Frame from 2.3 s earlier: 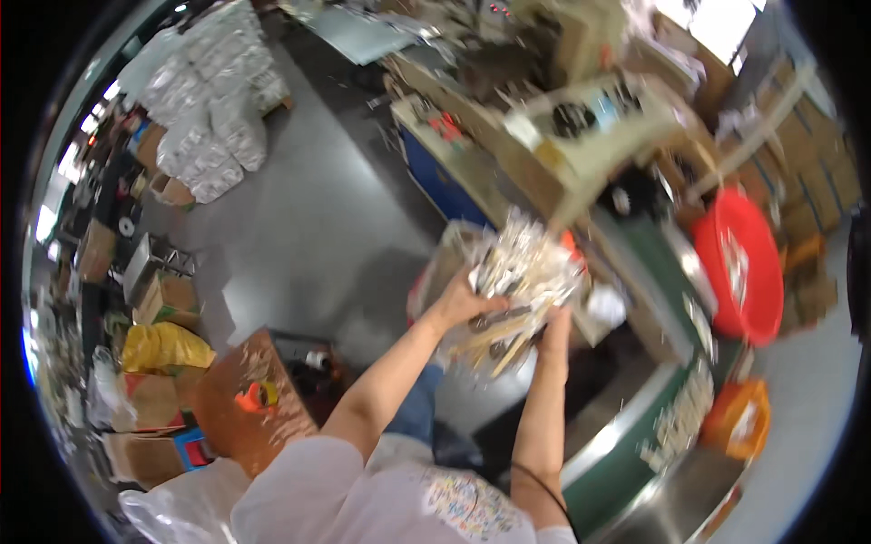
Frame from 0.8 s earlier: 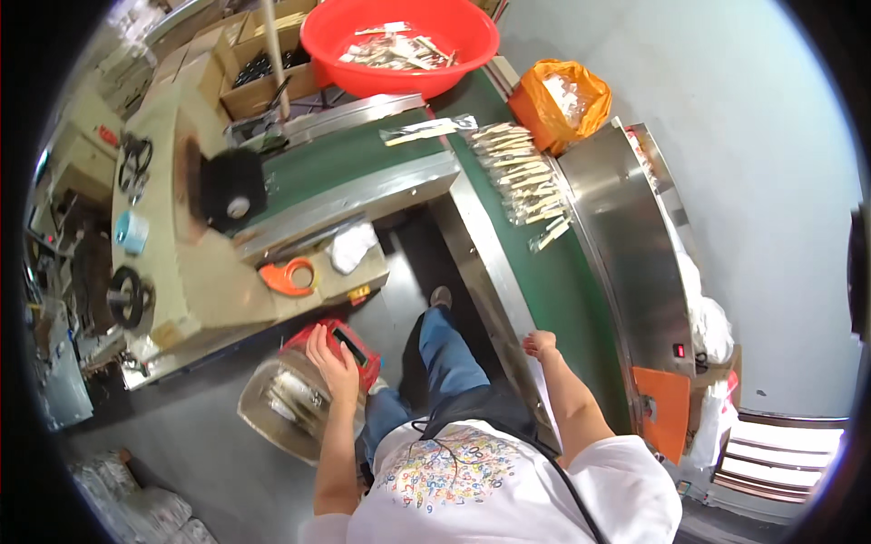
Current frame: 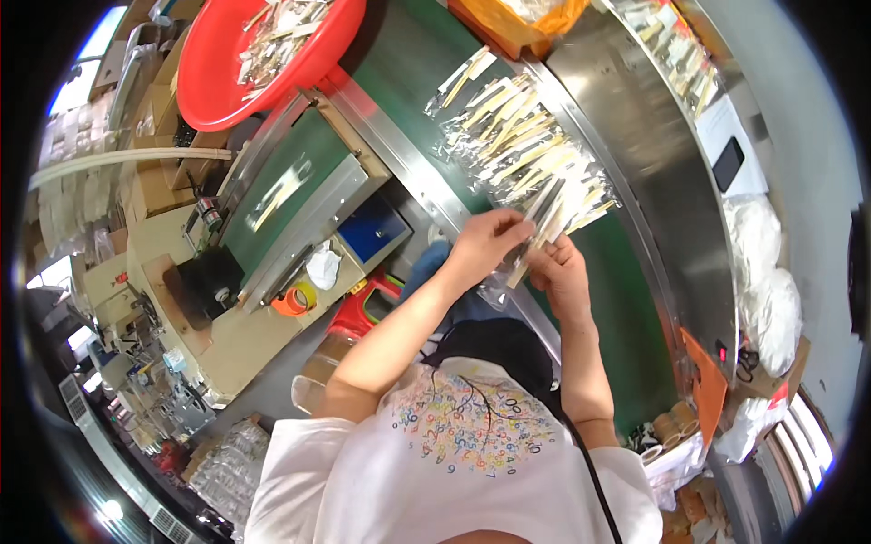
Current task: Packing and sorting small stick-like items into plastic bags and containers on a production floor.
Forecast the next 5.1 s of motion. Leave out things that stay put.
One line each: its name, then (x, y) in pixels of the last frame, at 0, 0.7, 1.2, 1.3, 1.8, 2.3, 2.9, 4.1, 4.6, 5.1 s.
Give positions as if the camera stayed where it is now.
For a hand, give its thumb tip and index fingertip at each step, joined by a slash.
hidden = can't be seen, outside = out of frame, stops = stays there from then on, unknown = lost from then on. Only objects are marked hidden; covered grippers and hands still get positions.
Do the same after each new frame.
bundle of wrapped chopstick packets: (528, 152) (528, 152) (585, 246) (589, 249) (594, 227) (331, 303) (349, 357) hidden hidden hidden
single wrapped chopstick packet: (527, 242) (575, 286) hidden hidden hidden hidden hidden hidden hidden hidden
left hand: (526, 225)/(524, 222) (568, 278)/(562, 270) (577, 218)/(556, 182) (589, 253)/(569, 223) (615, 222)/(585, 194) (323, 346)/(325, 331) (359, 365)/(356, 357) (218, 384)/(212, 381) (194, 351)/(190, 348) (306, 425)/(308, 416)
right hand: (534, 248)/(534, 239) (603, 265)/(597, 255) (614, 256)/(622, 273) (590, 253)/(602, 255) (637, 213)/(613, 205) (304, 323)/(295, 313) (367, 378)/(362, 383) (345, 377)/(349, 372) (325, 435)/(329, 435) (328, 465)/(325, 463)

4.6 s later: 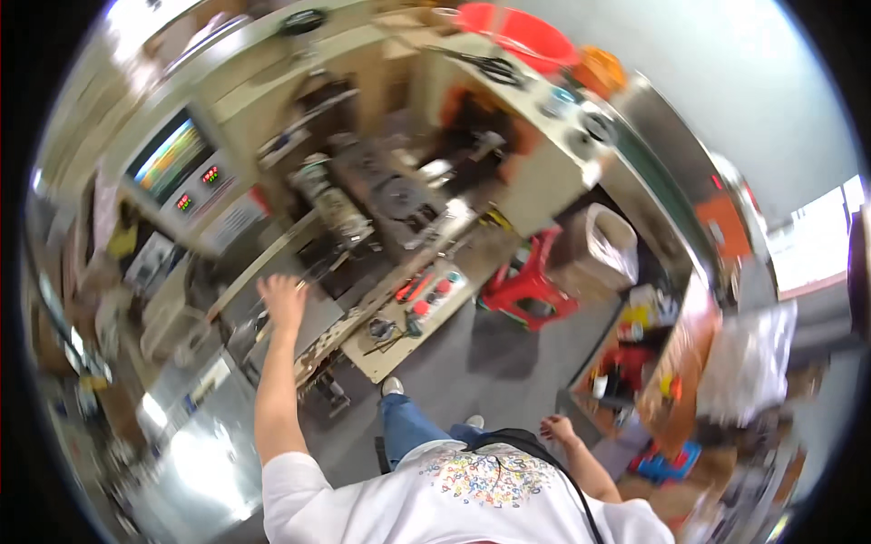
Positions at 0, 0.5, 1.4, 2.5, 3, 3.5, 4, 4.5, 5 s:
left hand: (306, 290)/(297, 283) (519, 408)/(515, 396) (677, 448)/(674, 443) (756, 276)/(755, 273) (761, 238)/(762, 241) (759, 249)/(761, 252) (758, 255)/(759, 261) (763, 208)/(765, 211) (689, 117)/(685, 120)
right hand: (541, 420)/(541, 424) (485, 540)/(477, 542) (638, 518)/(631, 519) (729, 354)/(728, 357) (740, 262)/(738, 265) (715, 217)/(714, 219) (695, 195)/(691, 194) (657, 150)/(657, 151) (614, 98)/(613, 99)

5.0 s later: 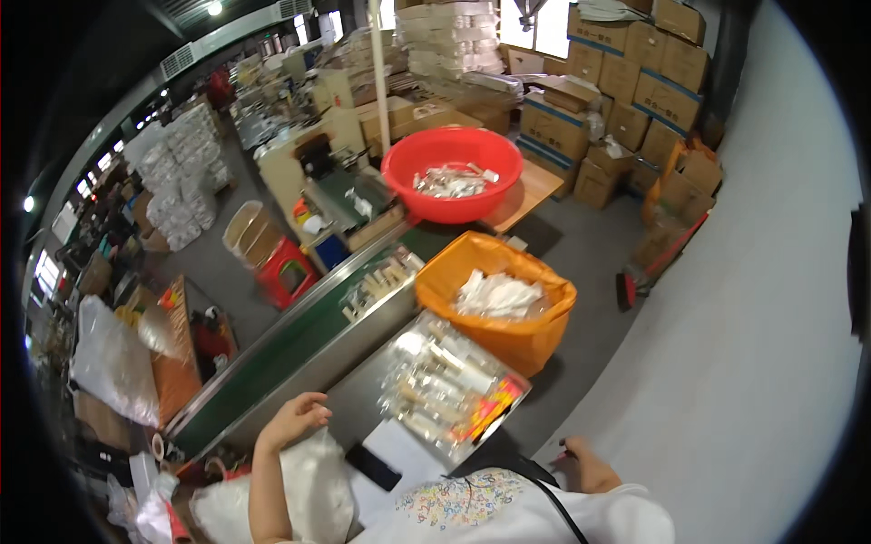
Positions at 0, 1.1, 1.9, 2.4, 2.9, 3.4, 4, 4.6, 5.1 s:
left hand: (323, 412)/(324, 400) (575, 211)/(569, 212) (498, 133)/(496, 134) (441, 114)/(439, 115) (386, 102)/(384, 104) (356, 89)/(352, 87) (353, 97)/(349, 96) (353, 96)/(348, 96) (351, 88)/(345, 92)
right hand: (559, 441)/(560, 446) (611, 120)/(608, 120) (536, 62)/(534, 64) (447, 67)/(446, 69) (383, 78)/(383, 80) (362, 90)/(365, 91) (352, 94)/(357, 93) stops

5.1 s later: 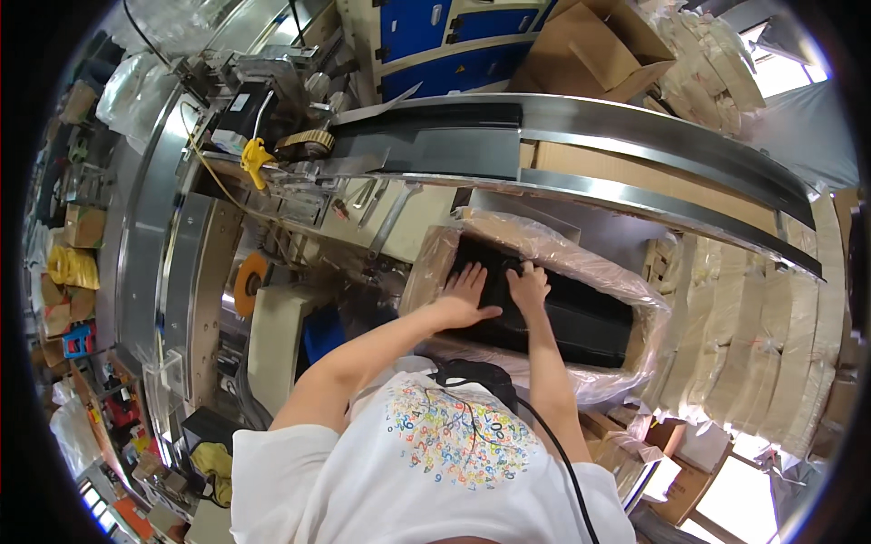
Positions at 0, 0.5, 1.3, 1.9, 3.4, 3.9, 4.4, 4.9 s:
stack of black plastic cutlery: (501, 288) (545, 308) (584, 148) (561, 154) hidden hidden hidden hidden
stack of black plastic cutlery: hidden hidden hidden hidden hidden (509, 298) (623, 206) (640, 165)
left hand: (494, 312)/(480, 270) (520, 288)/(544, 289) (569, 126)/(577, 130) (524, 202)/(528, 152) (409, 274)/(414, 263) (474, 298)/(490, 303) (617, 176)/(636, 191) (600, 150)/(605, 136)
right hand: (513, 273)/(533, 262) (589, 270)/(567, 253) (606, 131)/(620, 140) (527, 120)/(604, 97) (477, 240)/(512, 240) (526, 245)/(489, 251) (655, 193)/(656, 186) (611, 137)/(653, 128)

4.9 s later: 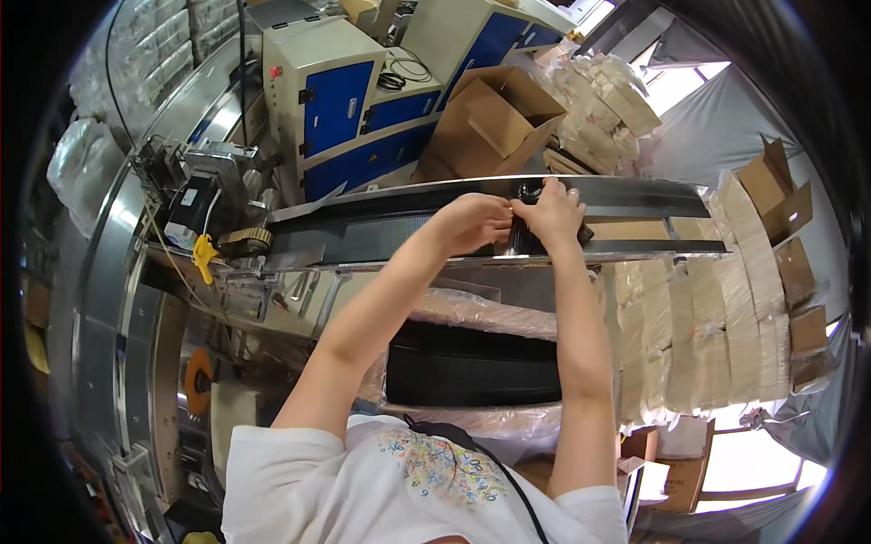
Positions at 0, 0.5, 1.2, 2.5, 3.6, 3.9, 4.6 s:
stack of black plastic cutlery: (538, 222) (519, 218) hidden hidden hidden hidden hidden
stack of black plastic cutlery: hidden hidden hidden hidden (552, 382) (555, 382) (577, 380)
left hand: (502, 218)/(504, 206) (439, 297)/(451, 281) (390, 399)/(382, 406) (372, 376)/(360, 383) (536, 410)/(543, 393) (537, 410)/(544, 394) (571, 376)/(568, 368)
right hand: (510, 205)/(544, 188) (592, 268)/(608, 261) (504, 297)/(500, 298) (513, 397)/(511, 383) (542, 371)/(561, 352) (542, 372)/(550, 353) (574, 368)/(577, 351)

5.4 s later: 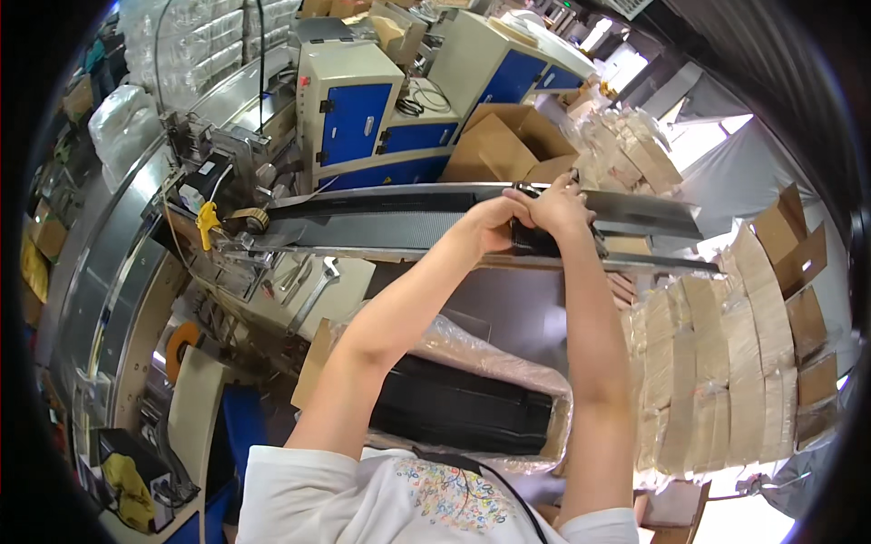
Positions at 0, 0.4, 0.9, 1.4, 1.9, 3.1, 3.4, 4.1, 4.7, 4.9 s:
stack of black plastic cutlery: (547, 222) (533, 231) (530, 237) hidden hidden hidden hidden hidden hidden hidden
stack of black plastic cutlery: hidden hidden hidden hidden (486, 426) (601, 263) (595, 232) (592, 230) (579, 223) (579, 223)
left hand: (529, 221)/(537, 207) (506, 270)/(494, 221) (504, 275)/(495, 226) (473, 416)/(483, 394) (465, 445)/(478, 426) (595, 244)/(606, 243) (580, 217)/(587, 206) (517, 331)/(528, 309) (421, 430)/(433, 413) (417, 430)/(430, 414)
right hand: (511, 193)/(573, 175) (493, 207)/(554, 176) (541, 222)/(550, 222) (560, 362)/(564, 362) (489, 400)/(511, 386) (598, 224)/(635, 184) (564, 196)/(613, 179) (621, 234)/(645, 222) (449, 386)/(472, 379) (436, 391)/(458, 373)

